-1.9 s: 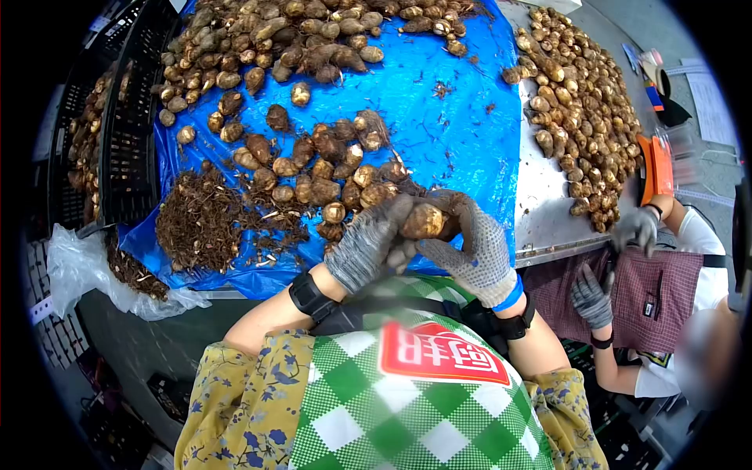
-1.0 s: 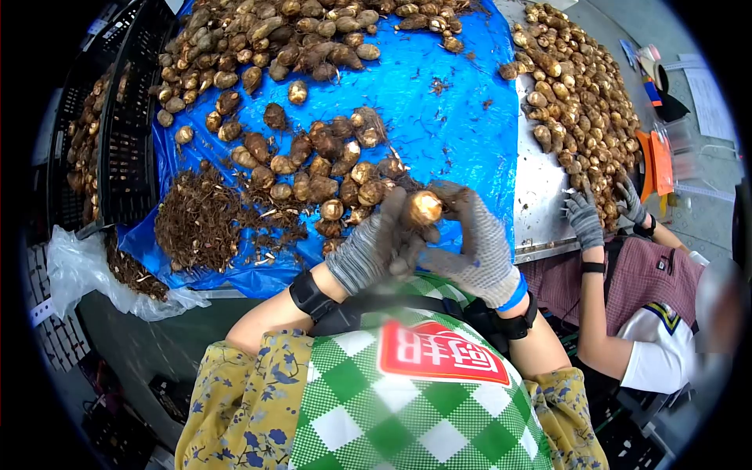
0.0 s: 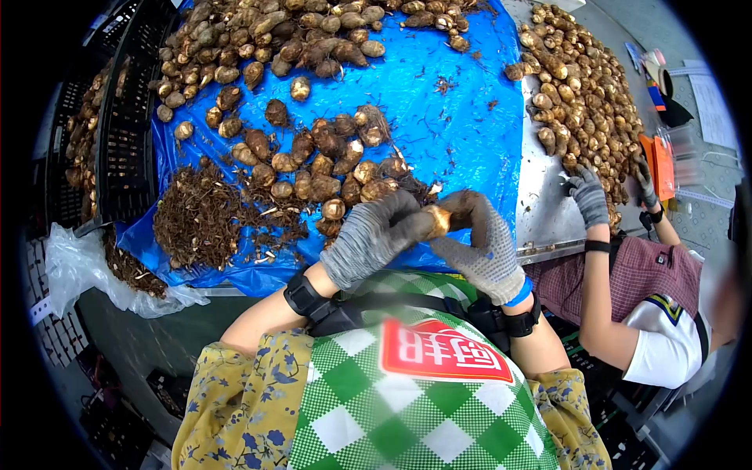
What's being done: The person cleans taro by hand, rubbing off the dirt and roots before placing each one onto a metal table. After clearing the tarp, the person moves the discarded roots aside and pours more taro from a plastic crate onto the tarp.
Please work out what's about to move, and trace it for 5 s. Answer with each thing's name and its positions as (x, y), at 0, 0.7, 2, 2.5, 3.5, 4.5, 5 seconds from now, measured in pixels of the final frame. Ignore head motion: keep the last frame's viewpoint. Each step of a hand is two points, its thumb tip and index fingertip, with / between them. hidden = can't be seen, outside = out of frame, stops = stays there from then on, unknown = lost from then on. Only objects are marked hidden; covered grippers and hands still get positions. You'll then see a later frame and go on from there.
round brown taro with pale end: (434, 220) (484, 202) hidden hidden hidden hidden hidden
oval brown taro: hidden hidden hidden (424, 219) (471, 245) (444, 217) (440, 220)
left hand: (427, 217)/(419, 220) (437, 190)/(438, 218) (364, 206)/(360, 182) (411, 249)/(422, 201) (470, 263)/(475, 233) (440, 219)/(447, 201) (439, 237)/(447, 206)
right hand: (437, 244)/(442, 206) (503, 203)/(482, 193) (526, 189)/(509, 187) (425, 239)/(437, 208) (492, 255)/(496, 240) (436, 243)/(456, 247) (443, 242)/(461, 206)

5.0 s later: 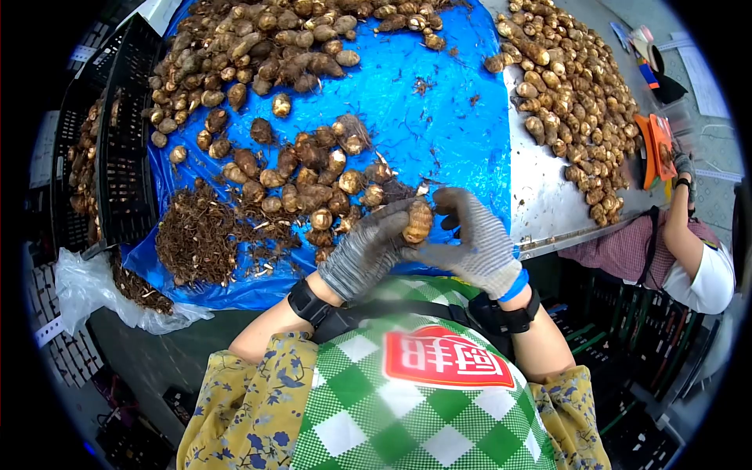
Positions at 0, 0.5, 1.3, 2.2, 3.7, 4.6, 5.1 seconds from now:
oval brown taro: (417, 222) (411, 227) (413, 232) (438, 233) hidden (542, 192) (542, 192)
plump golden-brown taro: (350, 182) (350, 182) (350, 182) (350, 182) hidden (423, 238) (440, 231)
left hand: (416, 239)/(424, 207) (396, 216)/(423, 219) (401, 202)/(431, 233) (427, 207)/(425, 242) (348, 198)/(347, 165) (440, 232)/(447, 231) (449, 262)/(448, 211)
right hand: (420, 244)/(438, 205) (439, 217)/(444, 215) (415, 249)/(415, 203) (435, 235)/(422, 196) (496, 175)/(478, 176) (425, 234)/(421, 213) (456, 228)/(449, 201)

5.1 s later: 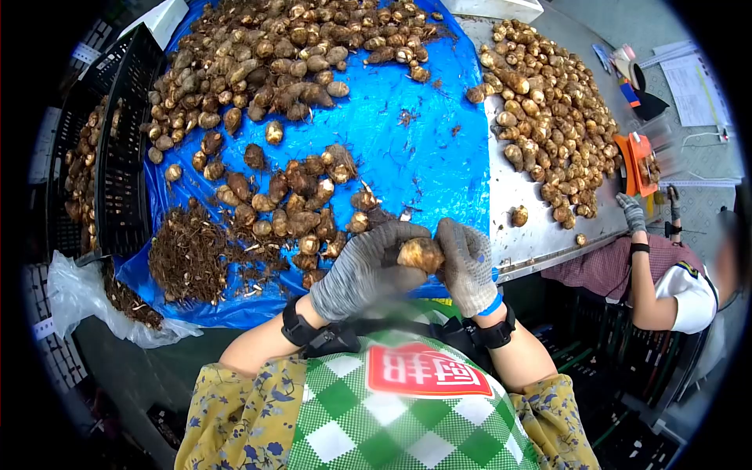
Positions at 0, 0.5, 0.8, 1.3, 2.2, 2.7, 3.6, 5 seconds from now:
left hand: (427, 282)/(427, 237) (401, 254)/(419, 234) (417, 274)/(419, 235) (410, 263)/(422, 241) (412, 280)/(420, 237) (416, 263)/(414, 226) (423, 286)/(426, 241) (425, 281)/(423, 234)
right hand: (434, 252)/(427, 227) (446, 219)/(439, 242) (416, 253)/(429, 256) (430, 241)/(439, 243) (413, 262)/(434, 259) (441, 244)/(449, 253) (450, 233)/(449, 254) (444, 238)/(450, 256)

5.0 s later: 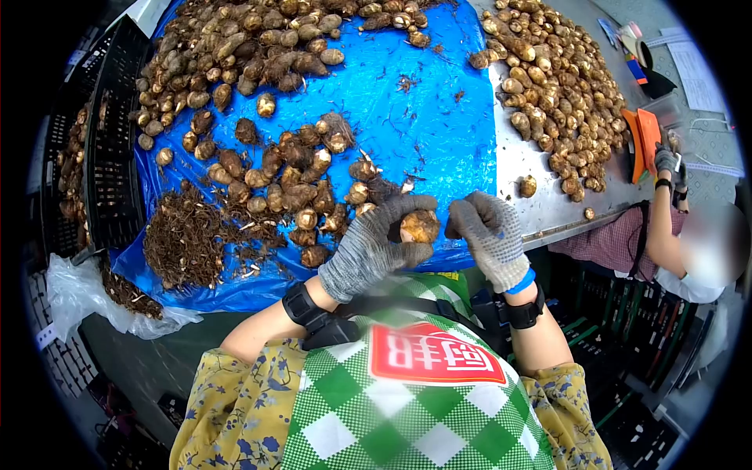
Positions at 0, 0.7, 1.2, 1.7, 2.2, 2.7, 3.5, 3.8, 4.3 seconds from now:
left hand: (431, 255)/(428, 203) (432, 248)/(429, 199) (434, 256)/(432, 201) (431, 252)/(434, 208) (429, 251)/(430, 205) (426, 257)/(430, 211) (432, 253)/(434, 207) (410, 222)/(431, 203) (415, 225)/(436, 210)
right hand: (450, 207)/(457, 228) (457, 211)/(456, 210) (457, 214)/(464, 218) (444, 222)/(454, 227) (428, 229)/(450, 240) (419, 232)/(440, 233) (441, 221)/(448, 227) (450, 222)/(463, 213) (457, 217)/(458, 211)

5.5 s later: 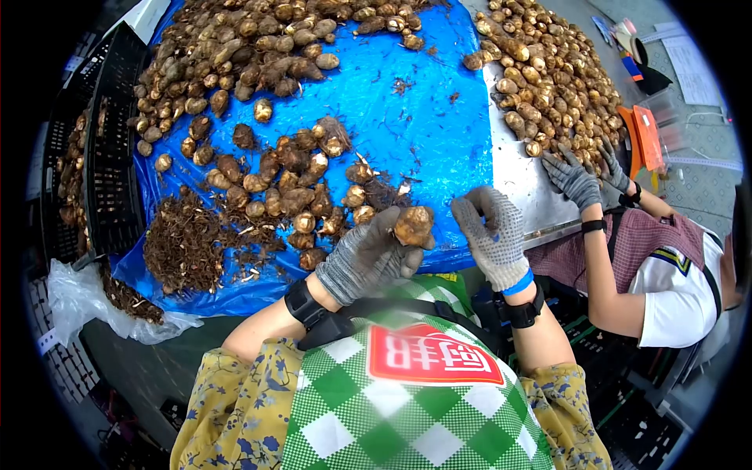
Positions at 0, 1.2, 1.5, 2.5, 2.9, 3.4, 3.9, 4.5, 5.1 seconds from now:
plump golden-brown taro: (414, 227) (409, 255) (409, 255) (402, 235) (406, 242) (450, 253) (448, 223) (483, 206) (508, 195)
tapered brown taro: (333, 222) (333, 222) (333, 222) (333, 222) hidden hidden hidden hidden (370, 213)
left hand: (390, 218)/(423, 222) (409, 227)/(428, 241) (411, 233)/(435, 242) (389, 203)/(419, 229) (395, 254)/(407, 218) (412, 220)/(422, 230) (411, 242)/(420, 218) (330, 228)/(333, 206) (370, 239)/(372, 184)
right hand: (455, 209)/(463, 214) (421, 275)/(445, 271) (454, 215)/(470, 219) (436, 247)/(436, 244) (421, 245)/(420, 225) (447, 215)/(459, 212) (426, 235)/(425, 203) (511, 157)/(520, 141) (406, 238)/(413, 224)

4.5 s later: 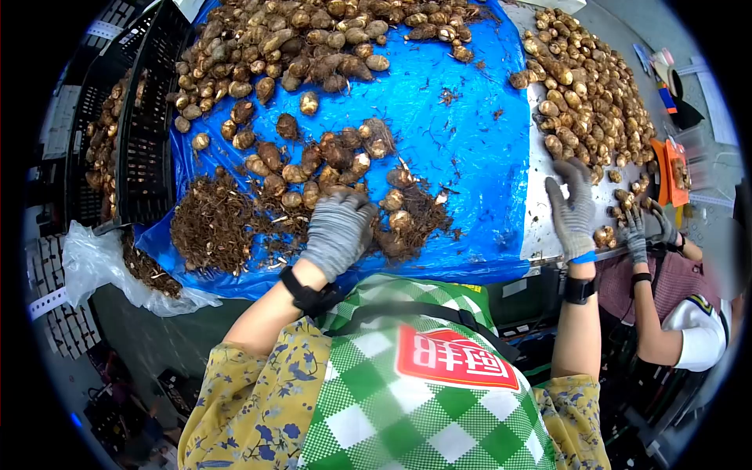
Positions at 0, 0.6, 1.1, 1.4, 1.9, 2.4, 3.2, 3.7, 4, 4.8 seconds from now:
plump golden-brown taro: (520, 228) (543, 219) stops
tapered brown taro: hidden (413, 220) (455, 231) (439, 215) (445, 229) (467, 226) (476, 237) (469, 198) (484, 211) (476, 211)
left hand: (367, 229)/(372, 207) (408, 245)/(416, 192) (468, 261)/(471, 209) (419, 183)/(460, 201) (421, 200)/(456, 222) (452, 215)/(462, 221) (483, 219)/(477, 196) (453, 176)/(472, 194) (478, 205)/(482, 202) (455, 239)/(463, 196)
right hand: (549, 181)/(558, 167) (444, 249)/(451, 236) (471, 226)/(475, 232) (474, 224)/(475, 214) (461, 243)/(468, 245) (457, 240)/(470, 215) (472, 215)/(464, 226) (480, 210)/(488, 210) (470, 217)/(489, 218) (478, 233)/(492, 243)

